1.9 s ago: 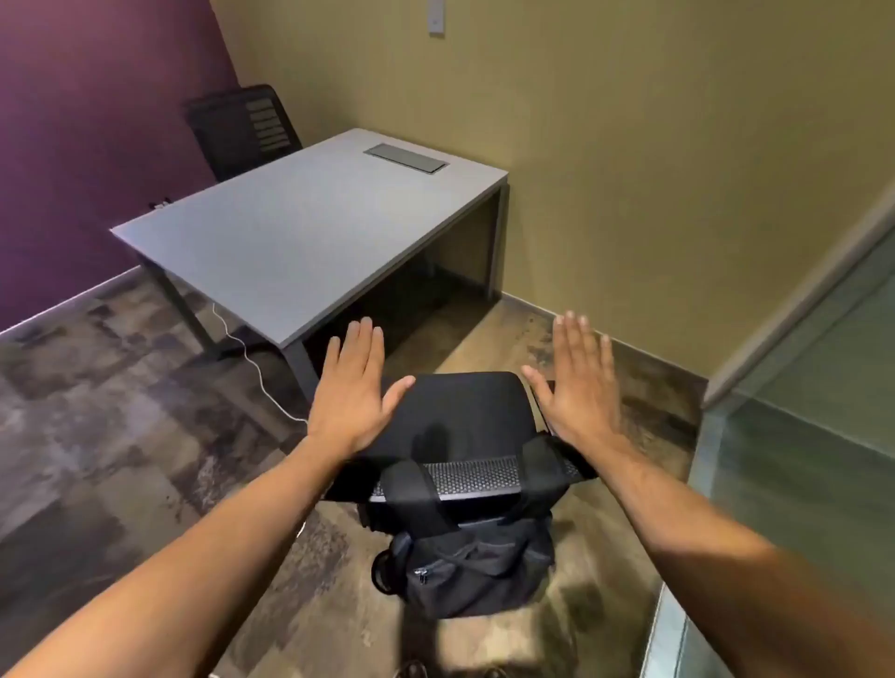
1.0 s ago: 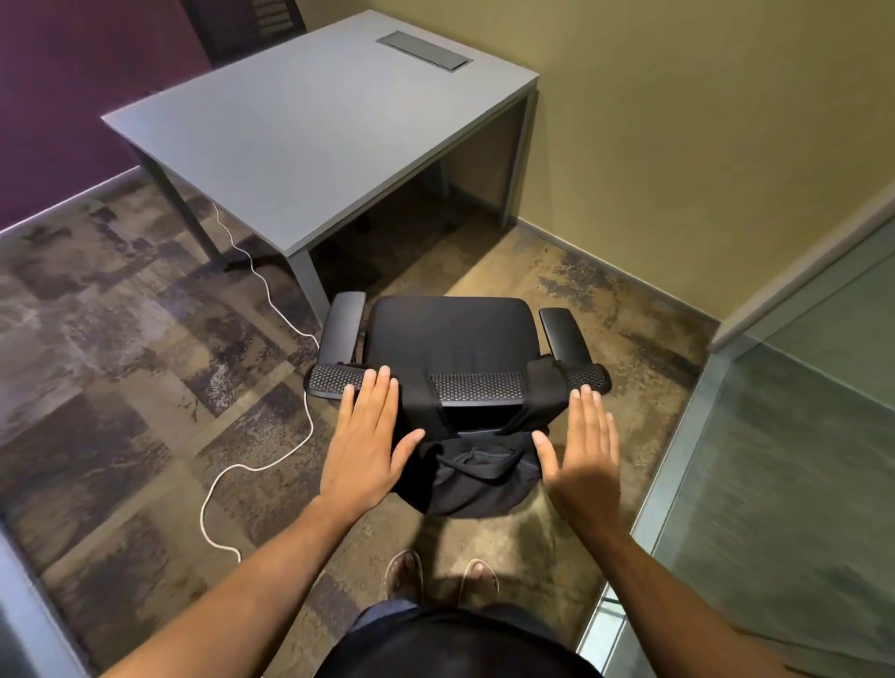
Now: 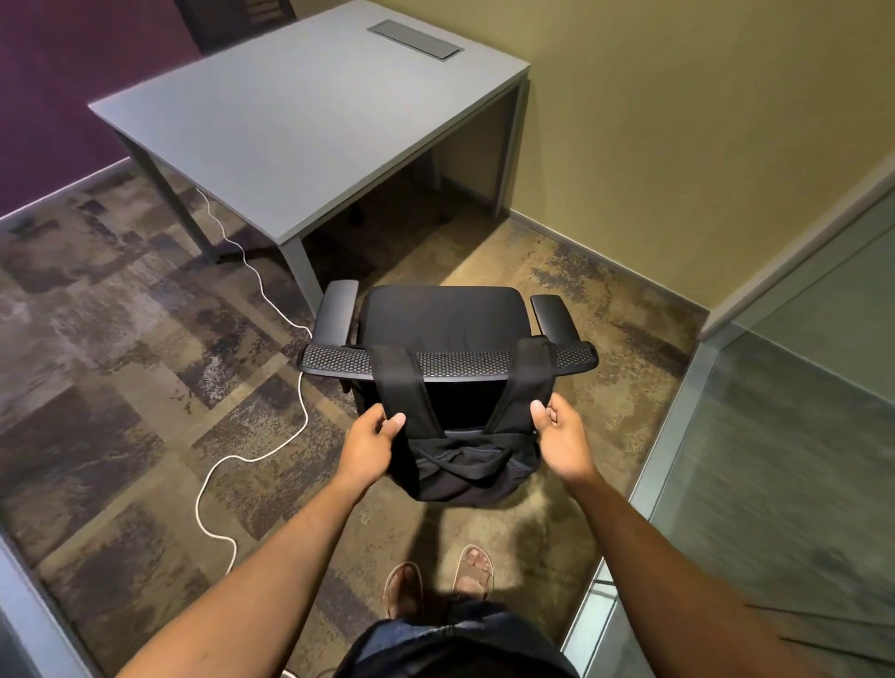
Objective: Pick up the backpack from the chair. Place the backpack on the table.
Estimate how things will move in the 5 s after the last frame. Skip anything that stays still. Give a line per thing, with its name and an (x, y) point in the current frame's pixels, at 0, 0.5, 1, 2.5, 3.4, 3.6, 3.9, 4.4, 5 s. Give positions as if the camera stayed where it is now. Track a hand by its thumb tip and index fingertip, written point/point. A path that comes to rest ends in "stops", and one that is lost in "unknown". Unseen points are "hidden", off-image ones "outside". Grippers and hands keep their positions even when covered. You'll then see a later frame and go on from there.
black backpack: (464, 454) (455, 460) (458, 455) (587, 520) (746, 428) (759, 381) (773, 309) (752, 226) (684, 139)
left hand: (399, 419)/(395, 431) (338, 381)/(340, 398) (327, 420)/(326, 440) (589, 451)/(573, 458) (746, 328)/(767, 329) (761, 282)/(768, 285) (761, 225)/(784, 220) (724, 164)/(735, 163) (642, 97)/(651, 93)
right hand: (534, 403)/(543, 426) (538, 368)/(537, 390) (522, 371)/(526, 396) (731, 499)/(721, 483) (857, 430)/(886, 424) (866, 374)/(891, 368) (861, 298)/(884, 283) (824, 198)/(831, 185) (727, 88)/(729, 82)

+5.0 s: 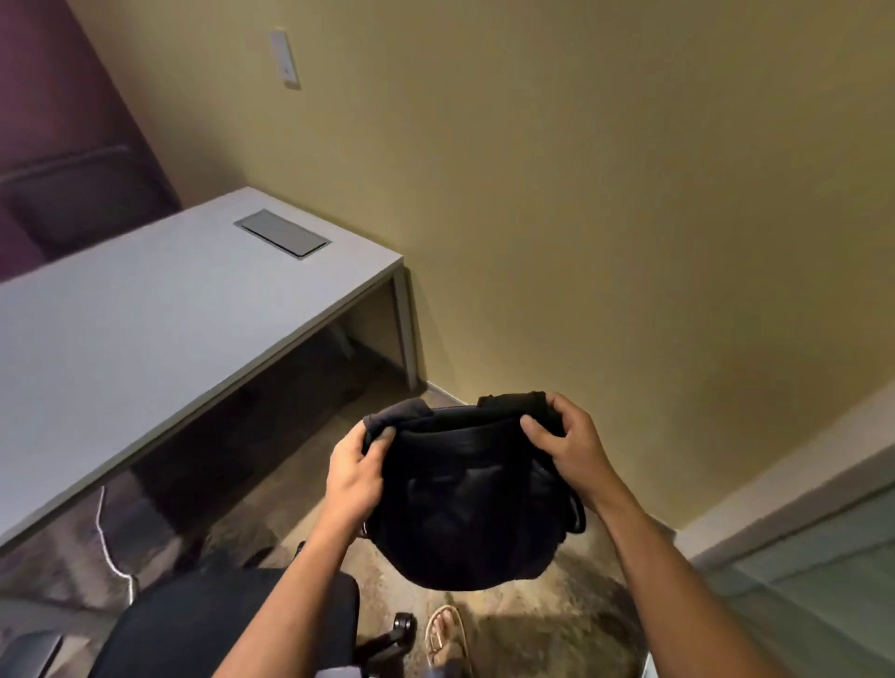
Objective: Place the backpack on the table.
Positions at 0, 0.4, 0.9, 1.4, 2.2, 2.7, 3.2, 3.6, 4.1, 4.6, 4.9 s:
black backpack: (468, 492) (407, 367) (374, 276) (344, 184) (323, 159) (338, 161) (345, 173) (345, 169) (347, 177) (339, 160) (339, 160)
left hand: (389, 430)/(403, 423) (344, 320)/(354, 313) (313, 234)/(321, 229) (282, 140)/(291, 131) (297, 98)/(304, 96) (314, 94)/(315, 102) (326, 119)/(308, 113) (332, 136)/(311, 128) (337, 149)/(315, 132) (311, 172)/(296, 167) (285, 203)/(263, 199)
right hand: (519, 420)/(519, 412) (449, 304)/(446, 297) (402, 214)/(397, 210) (364, 123)/(360, 122) (353, 105)/(352, 114) (377, 146)/(381, 147) (385, 167)/(388, 158) (372, 149)/(391, 159) (373, 172)/(390, 171) (329, 179)/(351, 166) (300, 196)/(315, 188)

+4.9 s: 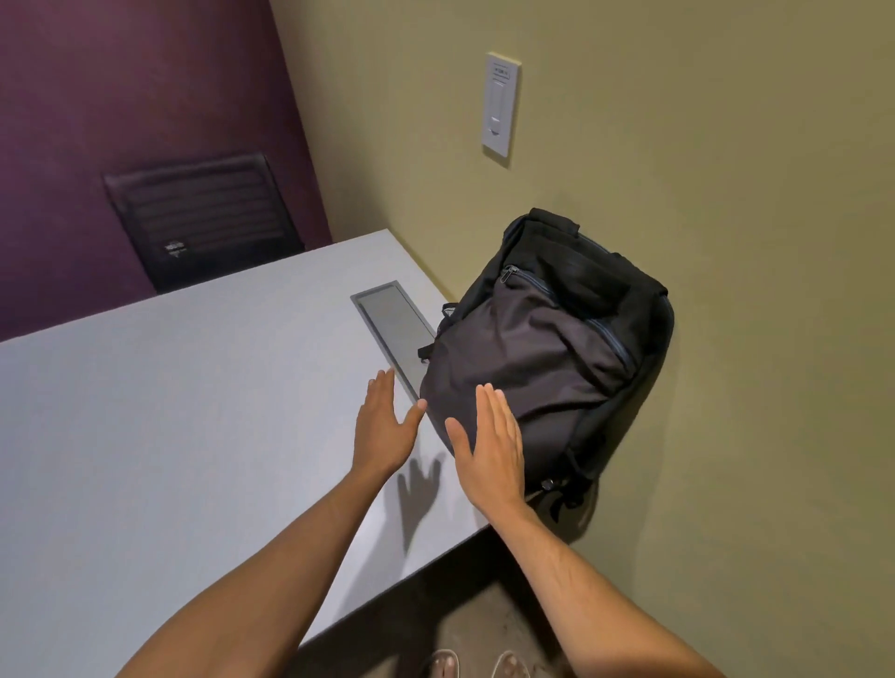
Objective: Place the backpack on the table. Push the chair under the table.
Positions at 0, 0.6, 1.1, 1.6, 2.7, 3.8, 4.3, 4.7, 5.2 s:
left hand: (421, 398)/(387, 367) (287, 481)/(238, 474) outside unknown
right hand: (450, 420)/(482, 384) (334, 457)/(343, 409) outside/(165, 632) unknown

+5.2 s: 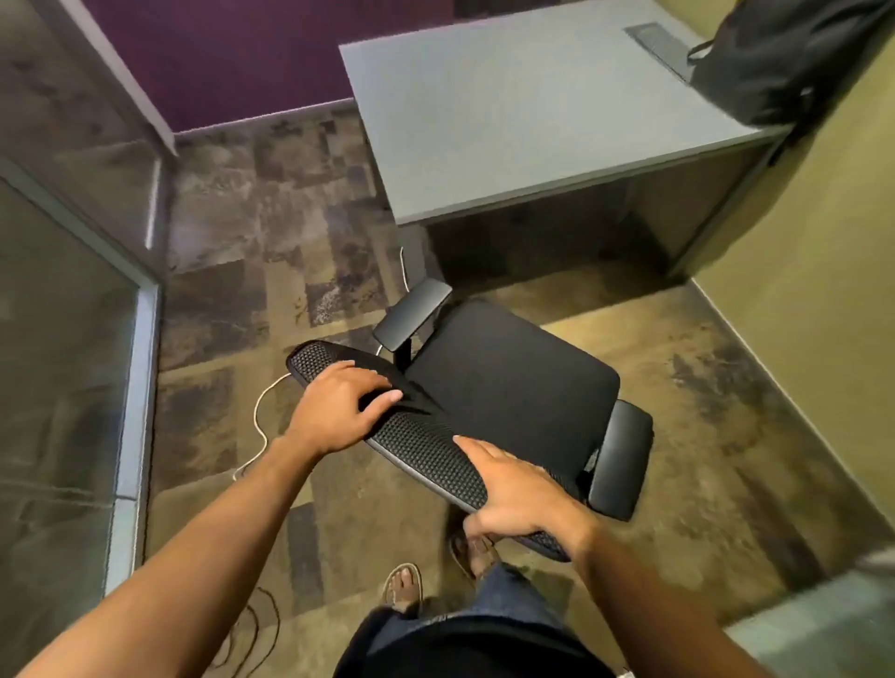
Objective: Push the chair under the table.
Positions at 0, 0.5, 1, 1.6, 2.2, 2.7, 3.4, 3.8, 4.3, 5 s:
black mesh-back office chair with armrests: (475, 412) (483, 405) (491, 401) (520, 370) (539, 335) (552, 299) (576, 264) (585, 252) (590, 239) (599, 237)
left hand: (394, 390)/(389, 390) (380, 399)/(379, 403) (393, 369)/(374, 381) (458, 325)/(439, 341) (519, 281)/(496, 302) (554, 226)/(532, 249) (587, 165)/(566, 190) (616, 151)/(601, 175) (652, 132)/(637, 157) (651, 121)/(635, 145)
right hand: (463, 529)/(455, 431) (437, 508)/(476, 452) (444, 468)/(499, 459) (524, 402)/(571, 404) (594, 339)/(642, 345) (625, 267)/(668, 278) (658, 191)/(685, 201) (694, 160)/(705, 168) (726, 131)/(735, 137) (724, 104)/(728, 121)

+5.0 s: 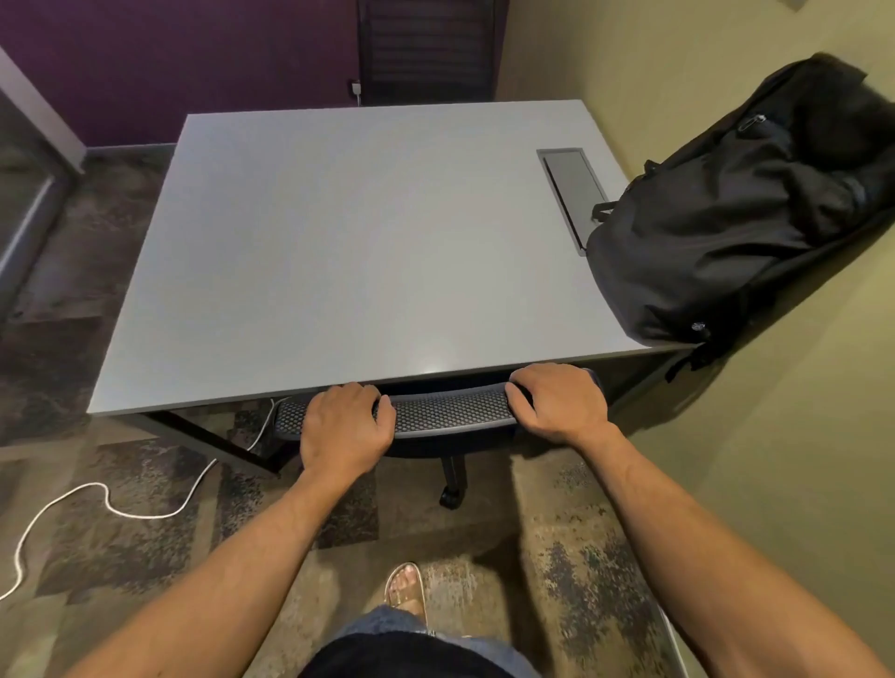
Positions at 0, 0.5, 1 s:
left hand: (383, 397)/(370, 416) (382, 396)/(374, 408) (394, 390)/(376, 379)
right hand: (507, 383)/(523, 398) (503, 386)/(516, 399) (491, 372)/(506, 358)

